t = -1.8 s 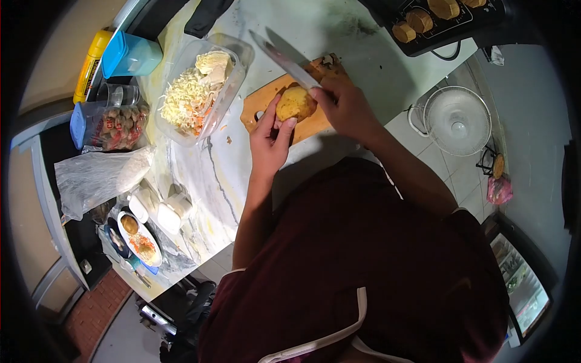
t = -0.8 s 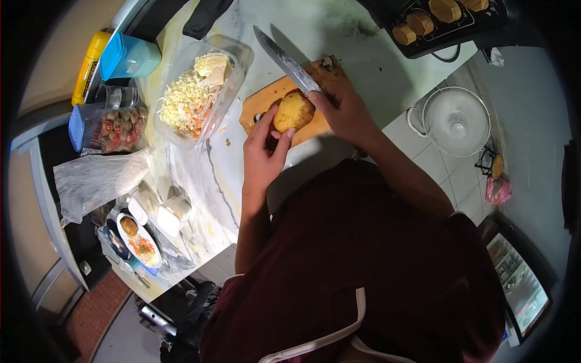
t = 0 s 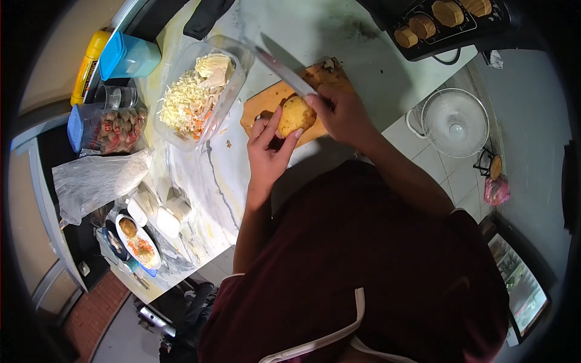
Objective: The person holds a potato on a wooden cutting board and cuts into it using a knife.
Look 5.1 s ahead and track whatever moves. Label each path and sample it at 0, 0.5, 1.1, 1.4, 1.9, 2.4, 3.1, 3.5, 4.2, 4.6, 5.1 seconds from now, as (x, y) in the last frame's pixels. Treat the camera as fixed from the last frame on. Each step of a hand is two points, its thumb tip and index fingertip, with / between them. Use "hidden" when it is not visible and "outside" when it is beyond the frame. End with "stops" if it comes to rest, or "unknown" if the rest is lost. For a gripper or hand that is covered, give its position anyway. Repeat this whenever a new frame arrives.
steel kitchen knife: (287, 75) (288, 76) (286, 78) (294, 75) (292, 76) (292, 76) (290, 74) (289, 81) (299, 78) (297, 81) (293, 85)
left hand: (298, 134)/(282, 108) (299, 133)/(283, 107) (299, 134)/(286, 108) (298, 134)/(284, 108) (296, 132)/(282, 106) (295, 129)/(280, 104) (295, 132)/(279, 104) (307, 132)/(290, 105) (308, 136)/(293, 111) stops
right hand: (311, 96)/(321, 103) (311, 99)/(321, 103) (313, 103)/(322, 110) (313, 101)/(321, 107) (313, 104)/(321, 111) (312, 103)/(320, 108) (312, 103)/(321, 110) (317, 109)/(327, 116) (323, 104)/(331, 112) (320, 107)/(329, 113) (317, 108)/(328, 114)

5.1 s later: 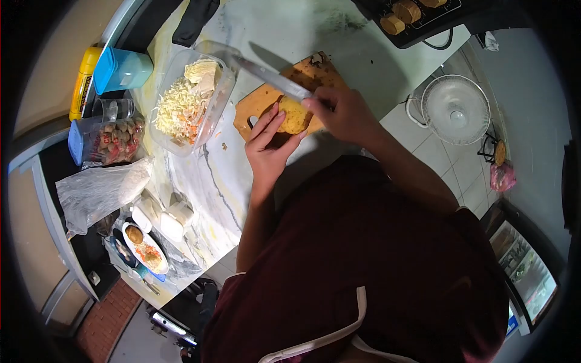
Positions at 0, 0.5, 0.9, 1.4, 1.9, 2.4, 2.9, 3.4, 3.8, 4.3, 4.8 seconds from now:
steel kitchen knife: (280, 83) (281, 81) (280, 79) (276, 84) (277, 78) (276, 76) (282, 70) (274, 83) (273, 92) (275, 80) (270, 84)
left hand: (300, 133)/(283, 112) (299, 134)/(283, 113) (299, 135)/(282, 113) (297, 136)/(280, 116) (292, 135)/(269, 112) (294, 137)/(274, 108) stops

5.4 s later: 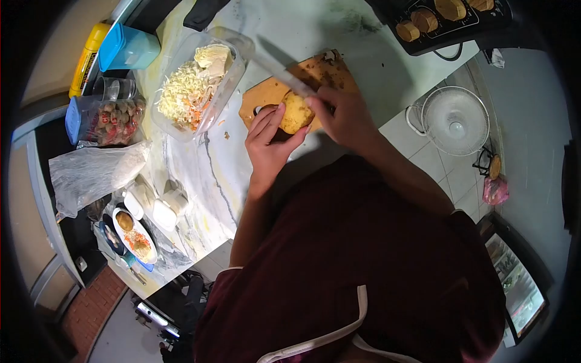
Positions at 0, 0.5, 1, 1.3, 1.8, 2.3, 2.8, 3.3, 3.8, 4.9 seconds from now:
partly peeled potato: (296, 112) (296, 110) (296, 110) (295, 110) (291, 107) (290, 101) stops
steel kitchen knife: (285, 76) (287, 69) (286, 74) (283, 78) (288, 76) (288, 66) (288, 66) (292, 67) (283, 80) (286, 70)
left hand: (303, 128)/(284, 103) (303, 127)/(284, 104) (302, 128)/(283, 105) (301, 126)/(282, 103) (290, 119)/(272, 96) (283, 110)/(274, 93) (288, 110)/(277, 92) (288, 110)/(276, 91) (286, 109)/(273, 90) (290, 110)/(272, 88)

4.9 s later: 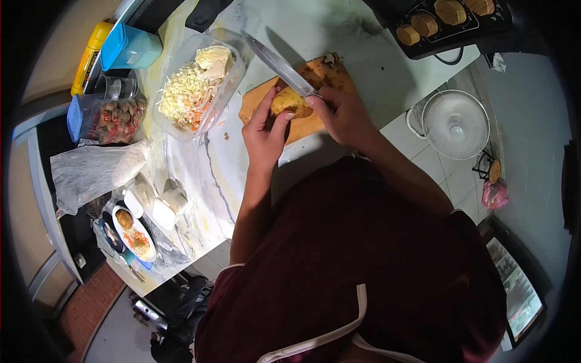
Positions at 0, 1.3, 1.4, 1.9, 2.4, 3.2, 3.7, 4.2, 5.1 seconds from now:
left hand: (289, 112)/(271, 90) (280, 112)/(269, 92) (281, 114)/(269, 94) (283, 116)/(272, 98) (282, 115)/(272, 98) (292, 126)/(277, 100) (297, 129)/(278, 100) (278, 114)/(268, 97) (287, 120)/(268, 93)

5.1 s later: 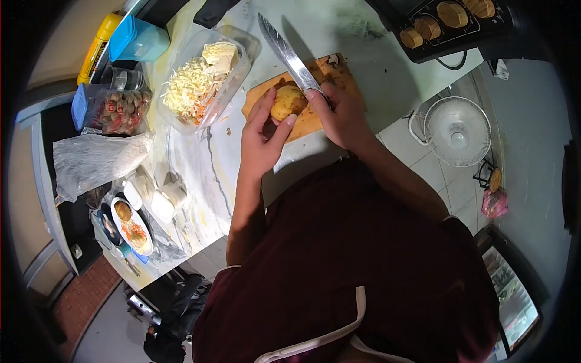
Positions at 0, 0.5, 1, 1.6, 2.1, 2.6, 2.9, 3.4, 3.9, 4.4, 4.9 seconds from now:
partly peeled potato: (289, 103) (290, 104) (288, 103) (288, 101) (289, 103) (289, 97) (294, 99) (295, 100) (299, 102) (300, 101) (305, 104)
steel kitchen knife: (293, 63) (281, 70) (278, 73) (286, 67) (276, 73) (281, 66) (286, 64) (285, 65) (284, 67) (277, 76) (280, 77)
left hand: (290, 117)/(272, 90) (292, 119)/(279, 95) (289, 115)/(276, 93) (284, 113)/(274, 95) (286, 116)/(276, 96) (287, 106)/(278, 89) (293, 111)/(281, 87) (297, 114)/(284, 87) (300, 115)/(288, 89) (300, 112)/(291, 90) (308, 118)/(296, 92)

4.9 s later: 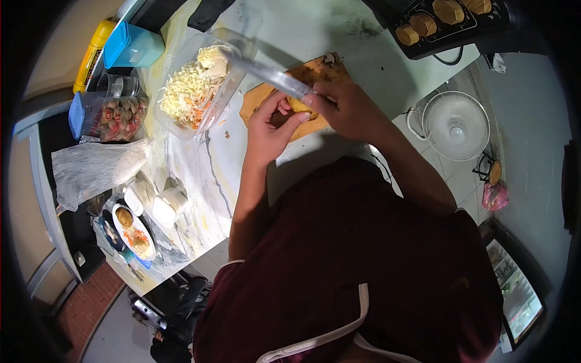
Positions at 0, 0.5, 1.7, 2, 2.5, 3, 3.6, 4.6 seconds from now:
partly peeled potato: (302, 105) (302, 106) (287, 110) (288, 110) (288, 108) (288, 108) (291, 109) (294, 110)
left hand: (306, 119)/(294, 93) (304, 120)/(289, 93) (291, 121)/(277, 104) (292, 121)/(277, 104) (294, 119)/(279, 106) (295, 119)/(278, 107) (293, 125)/(277, 114) (298, 129)/(281, 116)

